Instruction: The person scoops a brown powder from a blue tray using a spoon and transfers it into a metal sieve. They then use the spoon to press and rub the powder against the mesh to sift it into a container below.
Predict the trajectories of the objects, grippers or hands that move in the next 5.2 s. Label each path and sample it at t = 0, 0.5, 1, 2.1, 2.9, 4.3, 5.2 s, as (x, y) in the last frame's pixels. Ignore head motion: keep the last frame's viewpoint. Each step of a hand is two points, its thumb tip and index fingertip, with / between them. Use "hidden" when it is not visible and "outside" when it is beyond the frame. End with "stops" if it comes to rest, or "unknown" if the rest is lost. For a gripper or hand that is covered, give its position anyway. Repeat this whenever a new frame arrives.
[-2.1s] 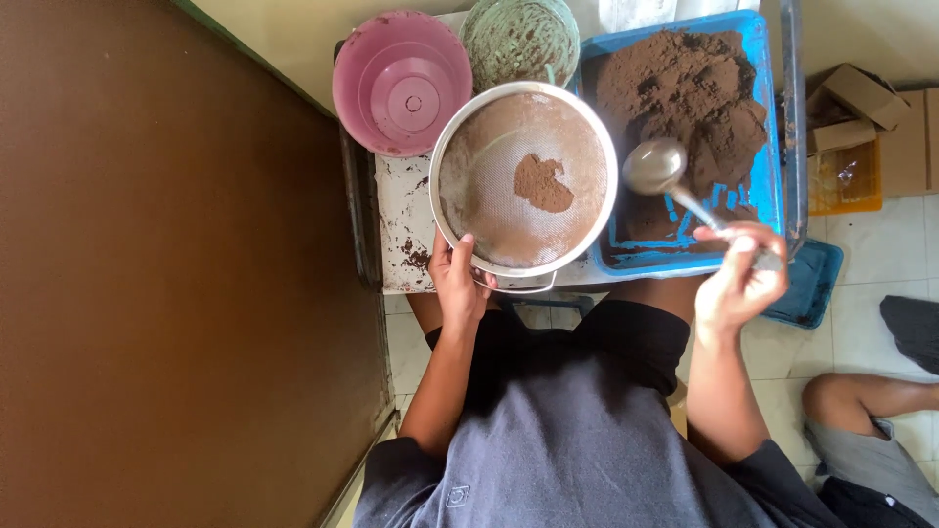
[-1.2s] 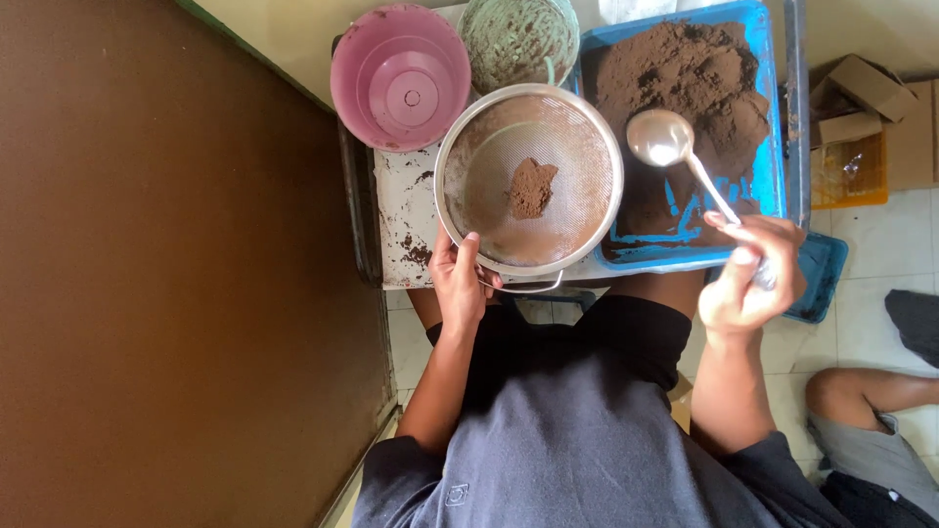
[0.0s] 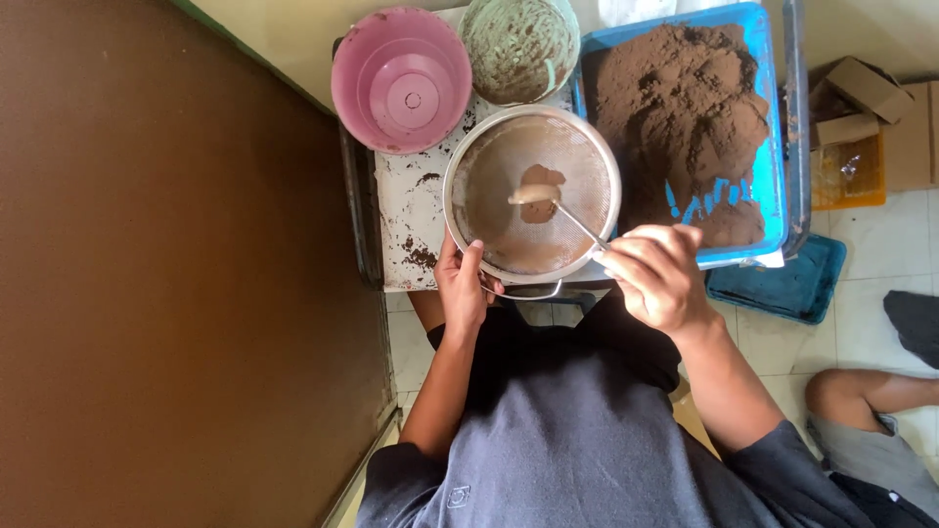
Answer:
large metal spoon: (574, 219) (724, 164) (698, 184) (564, 221) (717, 165) (587, 183) (572, 213)
right hand: (604, 265)/(592, 253) (769, 210)/(762, 208) (719, 211)/(715, 217) (600, 273)/(592, 263) (762, 212)/(758, 204) (614, 233)/(603, 227) (604, 244)/(592, 242)

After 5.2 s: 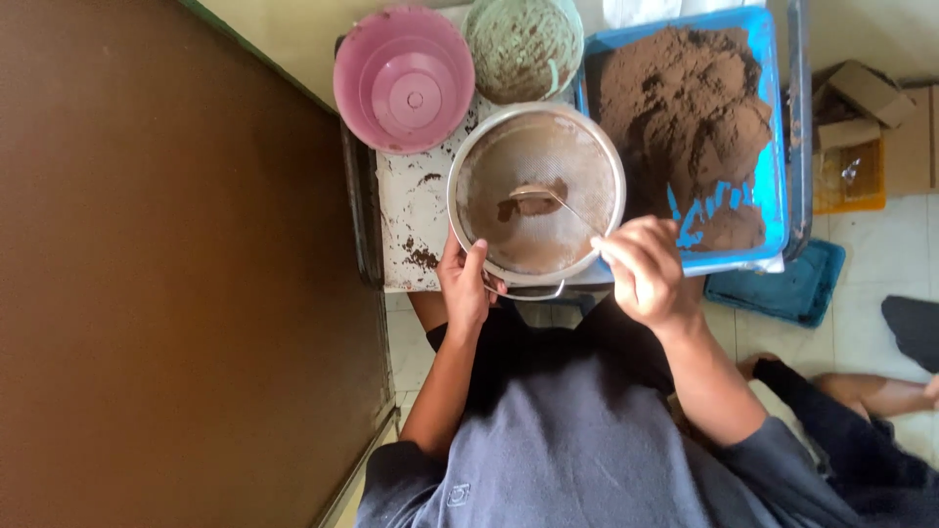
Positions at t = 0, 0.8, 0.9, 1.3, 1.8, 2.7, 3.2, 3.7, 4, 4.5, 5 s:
large metal spoon: (575, 214) (586, 202) (590, 200) (584, 213) (606, 182) (564, 213) (575, 189) (596, 176) (596, 181) (595, 195) (578, 208)
right hand: (606, 247)/(594, 244) (623, 245)/(611, 227) (625, 256)/(615, 233) (640, 264)/(619, 240) (646, 260)/(634, 227) (605, 266)/(591, 237) (612, 234)/(598, 213) (645, 233)/(625, 202) (629, 251)/(623, 225) (630, 250)/(620, 225) (600, 249)/(593, 232)

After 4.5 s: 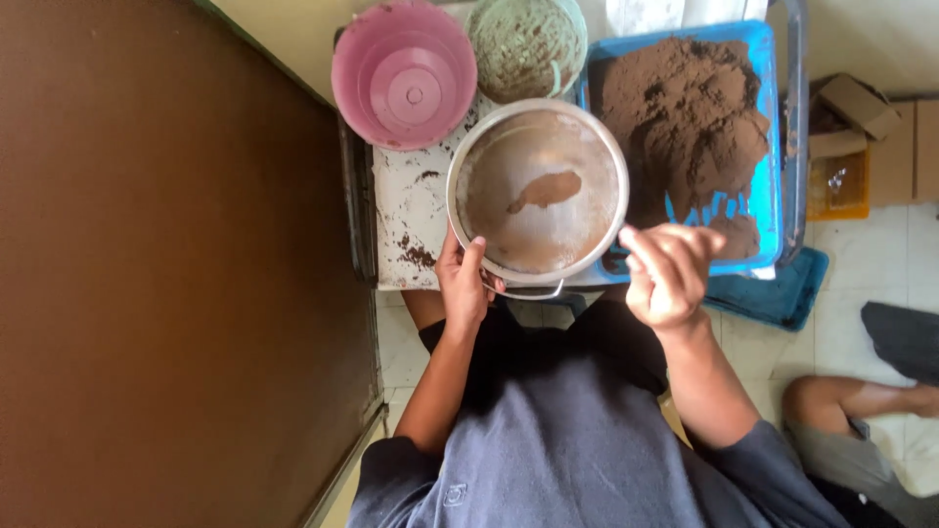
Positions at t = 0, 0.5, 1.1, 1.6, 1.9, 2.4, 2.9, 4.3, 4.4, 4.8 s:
large metal spoon: (597, 197) (579, 208) (607, 174) (602, 172) (613, 172) (597, 184) (587, 196) (566, 216) (568, 215) (585, 221)
right hand: (630, 253)/(621, 228) (600, 251)/(593, 234) (636, 241)/(625, 211) (635, 237)/(623, 206) (642, 242)/(633, 210) (632, 249)/(622, 220) (628, 259)/(614, 231) (591, 244)/(577, 229) (600, 242)/(587, 228) (618, 254)/(602, 238)

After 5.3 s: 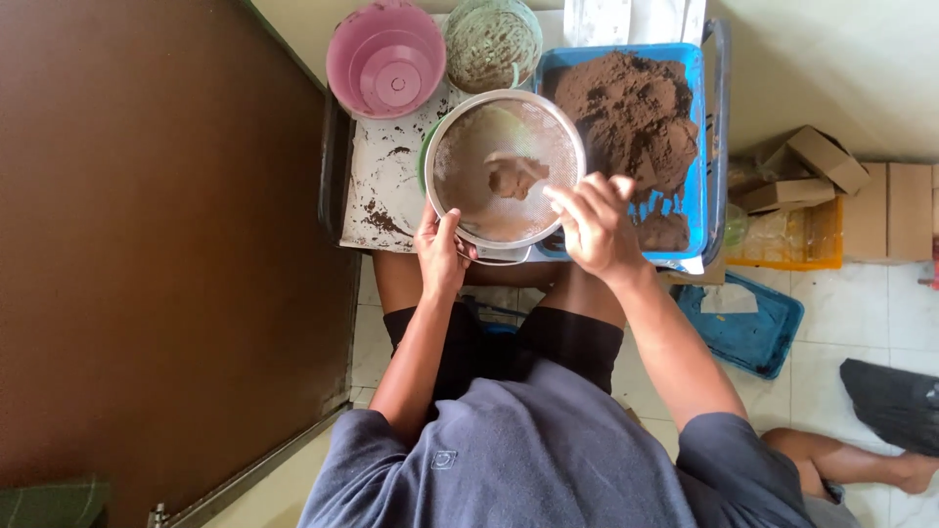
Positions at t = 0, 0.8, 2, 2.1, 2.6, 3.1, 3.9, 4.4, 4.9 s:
round metal mesh sieve: (505, 169) (494, 171) (488, 156) (488, 157) (494, 159) (495, 158) (496, 161) (500, 160) (502, 138)
large metal spoon: (537, 176) (525, 199) (505, 186) (519, 165) (499, 182) (504, 183) (502, 179) (524, 166) (559, 142)
left hand: (451, 214)/(435, 188) (444, 220)/(432, 197) (439, 206)/(420, 178) (439, 206)/(421, 179) (442, 204)/(431, 180) (441, 201)/(429, 177) (442, 204)/(432, 180) (445, 198)/(437, 179) (453, 190)/(428, 155)
right hand: (554, 201)/(545, 189) (555, 234)/(545, 221) (527, 215)/(519, 203) (539, 205)/(531, 193) (520, 224)/(512, 210) (522, 223)/(515, 208) (523, 224)/(516, 208) (547, 203)/(541, 192) (582, 147)/(579, 143)

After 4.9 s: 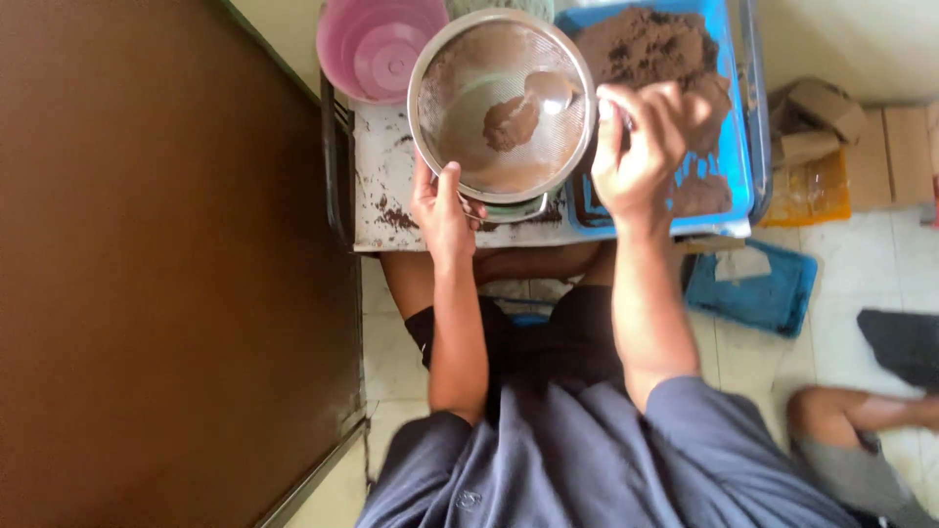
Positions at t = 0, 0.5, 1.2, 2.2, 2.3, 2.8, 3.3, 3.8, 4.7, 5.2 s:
round metal mesh sieve: (502, 106) (498, 110) (498, 122) (496, 122) (496, 122) (468, 121) (478, 127) (502, 112) (514, 107) (512, 125)
large metal spoon: (575, 92) (552, 146) (534, 135) (559, 129) (558, 132) (541, 125) (528, 122) (622, 94) (682, 97) (540, 119)
left hand: (453, 169)/(420, 135) (458, 183)/(426, 159) (456, 189)/(429, 162) (449, 188)/(428, 166) (448, 188)/(427, 165) (441, 194)/(404, 169) (438, 200)/(407, 177) (465, 183)/(435, 154) (482, 179)/(434, 152) (470, 190)/(431, 155)
right hand: (603, 95)/(599, 90) (569, 147)/(581, 174) (559, 149)/(551, 142) (593, 150)/(586, 147) (591, 153)/(584, 150) (566, 158)/(553, 148) (551, 159)/(530, 140) (648, 174)/(639, 147) (708, 152)/(703, 135) (559, 147)/(546, 140)

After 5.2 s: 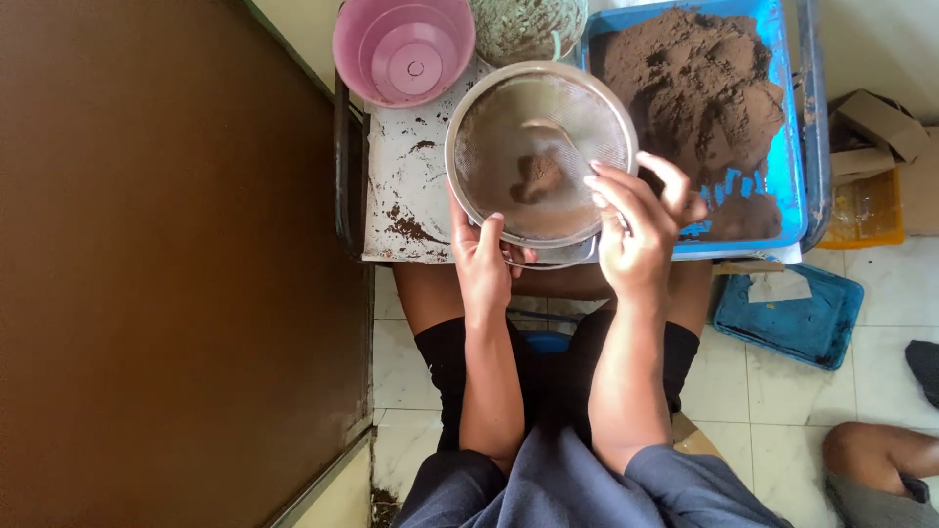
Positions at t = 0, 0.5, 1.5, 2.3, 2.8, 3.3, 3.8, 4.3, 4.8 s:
round metal mesh sieve: (541, 154) (525, 145) (528, 148) (535, 150) (528, 149) stops
large metal spoon: (578, 154) (587, 162) (582, 149) (582, 159) (570, 176) (564, 173) (587, 147) (581, 150) (574, 158)
right hand: (598, 186)/(582, 177) (625, 203)/(605, 193) (601, 194)/(586, 182) (607, 202)/(593, 190) (598, 196)/(587, 190) (591, 192)/(577, 187) (605, 189)/(587, 179) (595, 190)/(581, 182) (591, 195)/(578, 186)

